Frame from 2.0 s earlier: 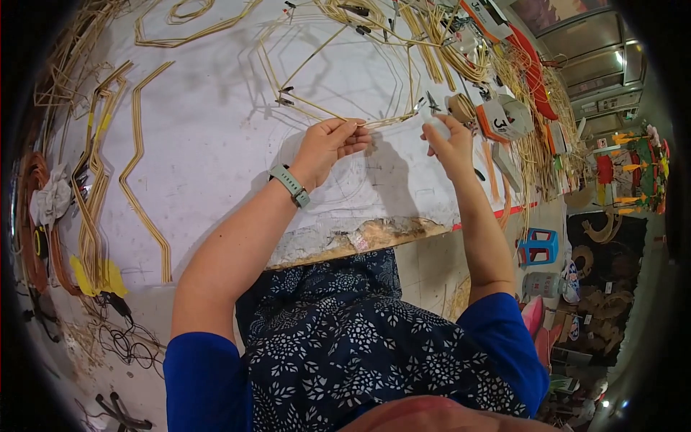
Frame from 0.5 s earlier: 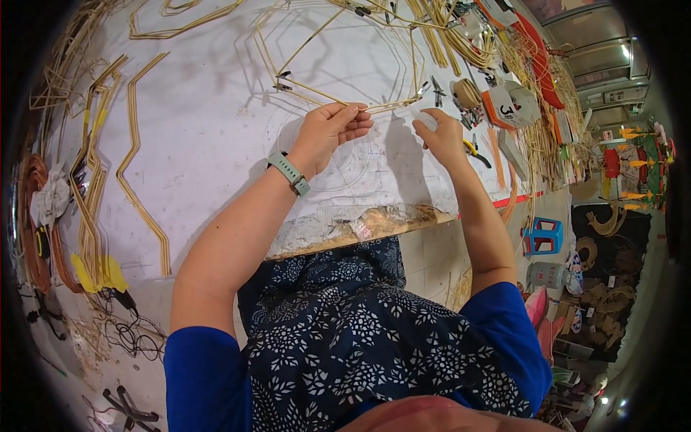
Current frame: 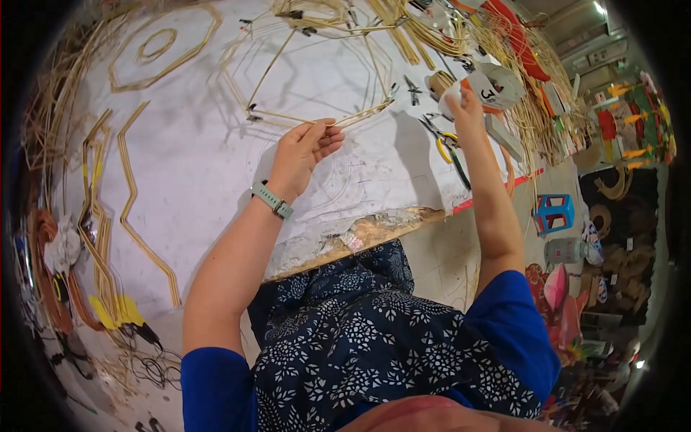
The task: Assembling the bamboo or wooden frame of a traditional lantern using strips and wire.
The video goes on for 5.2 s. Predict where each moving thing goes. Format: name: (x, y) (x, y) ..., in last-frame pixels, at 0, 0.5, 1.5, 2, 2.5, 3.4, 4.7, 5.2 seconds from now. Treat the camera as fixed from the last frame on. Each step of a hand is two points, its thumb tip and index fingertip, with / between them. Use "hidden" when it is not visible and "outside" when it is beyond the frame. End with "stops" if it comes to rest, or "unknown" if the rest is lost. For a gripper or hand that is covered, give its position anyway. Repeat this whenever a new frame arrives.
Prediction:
octagonal bamboo lantern frame: (310, 56) (314, 54) (302, 52) (302, 52) (302, 52) (320, 28) (337, 26) (340, 12)
crumpled white cloth: (63, 244) (63, 244) (63, 244) (38, 227) (336, 222) hidden hidden hidden
left hand: (323, 123)/(335, 125) (310, 119)/(320, 121) (85, 185)/(82, 175) (58, 221)/(51, 216) (324, 192)/(332, 178) (305, 63)/(303, 65) (334, 82)/(327, 86) (326, 53)/(317, 57)
right hand: (446, 97)/(450, 90) (454, 79)/(462, 79) (415, 111)/(417, 103) (415, 109)/(415, 101) (343, 198)/(338, 168) (326, 133)/(318, 118) (408, 97)/(408, 89) (349, 99)/(343, 90)

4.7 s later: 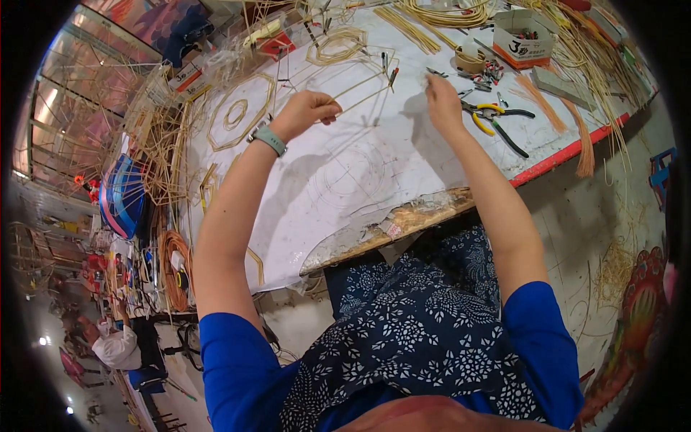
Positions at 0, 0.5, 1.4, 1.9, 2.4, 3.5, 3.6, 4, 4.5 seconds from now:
octagonal bamboo lantern frame: (333, 63) (325, 53) (329, 74) (331, 94) stops
crumpled white cloth: hidden hidden (413, 105) (386, 179) (232, 160) (323, 296) (265, 294) (182, 252) (196, 253)
left hand: (337, 108)/(338, 112) (315, 93)/(315, 97) (326, 115)/(326, 117) (361, 183)/(356, 157) (246, 164)/(231, 158) (309, 298)/(308, 282) (262, 299)/(255, 285) (202, 251)/(188, 250) (188, 249)/(175, 247)
right hand: (423, 89)/(420, 82) (385, 111)/(378, 106) (391, 118)/(381, 109) (396, 207)/(381, 186) (431, 160)/(430, 135) (446, 151)/(444, 135) (448, 151)/(446, 135) (455, 149)/(454, 135) (449, 153)/(447, 139)

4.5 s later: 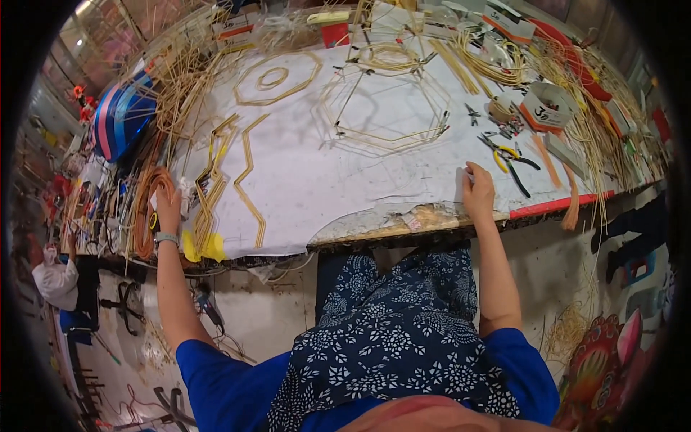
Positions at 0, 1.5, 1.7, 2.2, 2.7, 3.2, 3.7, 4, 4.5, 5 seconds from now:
left hand: (176, 190)/(161, 183) (328, 114)/(322, 129) (326, 114)/(320, 129) (318, 117)/(316, 131) (318, 117)/(322, 124) (324, 120)/(329, 125) (326, 121)/(329, 125) (325, 124)/(328, 130) stops
right hand: (467, 175)/(470, 163) (474, 173)/(474, 166) (467, 163)/(466, 159) (467, 103)/(462, 99) (453, 110)/(452, 109) (447, 111)/(445, 111) (445, 107)/(442, 104) (447, 105)/(443, 104) (451, 106)/(446, 106) (455, 107)/(450, 105)

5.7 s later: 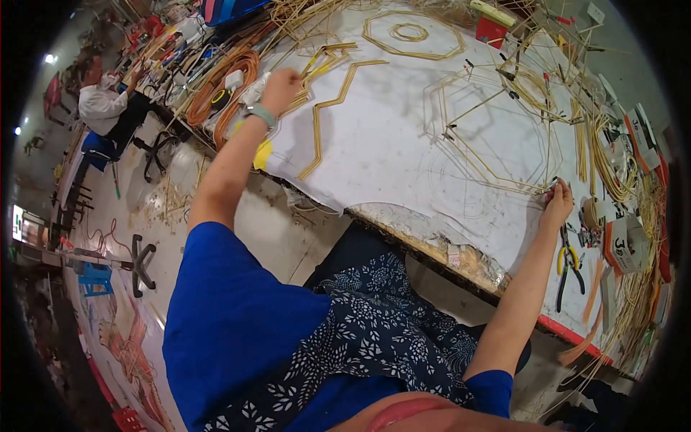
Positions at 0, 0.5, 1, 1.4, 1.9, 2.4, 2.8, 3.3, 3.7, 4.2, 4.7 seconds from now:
zigzag bamboo strip: (328, 103) (328, 103) (323, 105) (302, 85) outside outside hidden hidden (583, 21) (557, 73) (560, 79)
left hand: (301, 84)/(301, 81) (318, 102)/(314, 98) (317, 100)/(316, 98) (306, 71)/(306, 71) outside unknown
right hand: (558, 184)/(557, 178) (554, 184)/(553, 179) (552, 181)/(551, 176) (562, 188)/(561, 182) (559, 192)/(559, 186) (557, 196)/(557, 190) (638, 161)/(640, 149) unknown

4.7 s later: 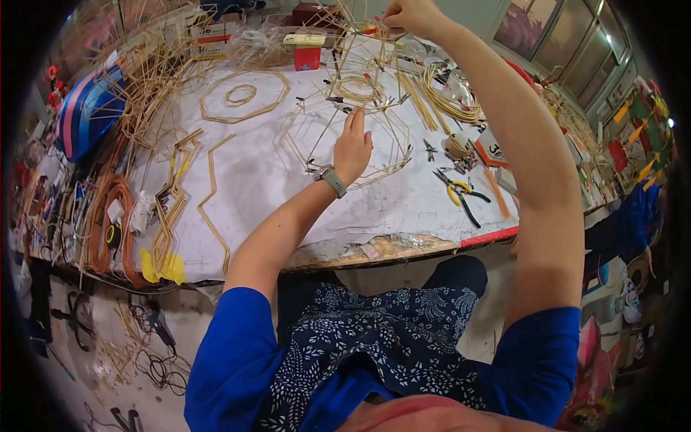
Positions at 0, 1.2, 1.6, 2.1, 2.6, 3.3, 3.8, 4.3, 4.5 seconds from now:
zigzag bamboo strip: (378, 73) (373, 109) (367, 116) (361, 120) (363, 120) (360, 125) (360, 116) stops
small metal alligator clip: hidden hidden hidden hidden hidden hidden hidden (473, 167) (447, 152)
left hand: (366, 135)/(361, 114) (357, 114)/(362, 113) stops
right hand: (385, 23)/(391, 24) (388, 14)/(400, 12) (375, 118)/(375, 117) (362, 132)/(358, 134) (363, 133)/(359, 134) (371, 132)/(368, 133) (464, 174)/(471, 173) (472, 178)/(477, 178) (455, 157)/(456, 155)

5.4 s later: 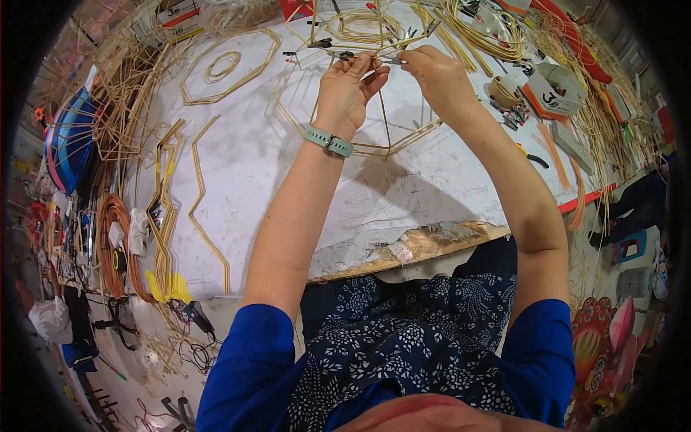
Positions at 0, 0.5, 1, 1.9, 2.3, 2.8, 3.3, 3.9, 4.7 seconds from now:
small metal alligator clip: (392, 60) (382, 57) (380, 56) (377, 56) (374, 55) (379, 55) (382, 54) stops
left hand: (365, 53)/(364, 59) (365, 53)/(365, 57) (365, 53)/(363, 59) (362, 54)/(364, 59) (360, 54)/(363, 59) (370, 77)/(367, 82) (385, 59)/(378, 64) (362, 47)/(365, 47) (363, 44)/(368, 42)
right hand: (408, 67)/(405, 57) (410, 64)/(396, 54) (405, 64)/(391, 52) (395, 49)/(394, 37) (386, 51)/(380, 46) (388, 49)/(382, 46) (389, 51)/(385, 46) stops

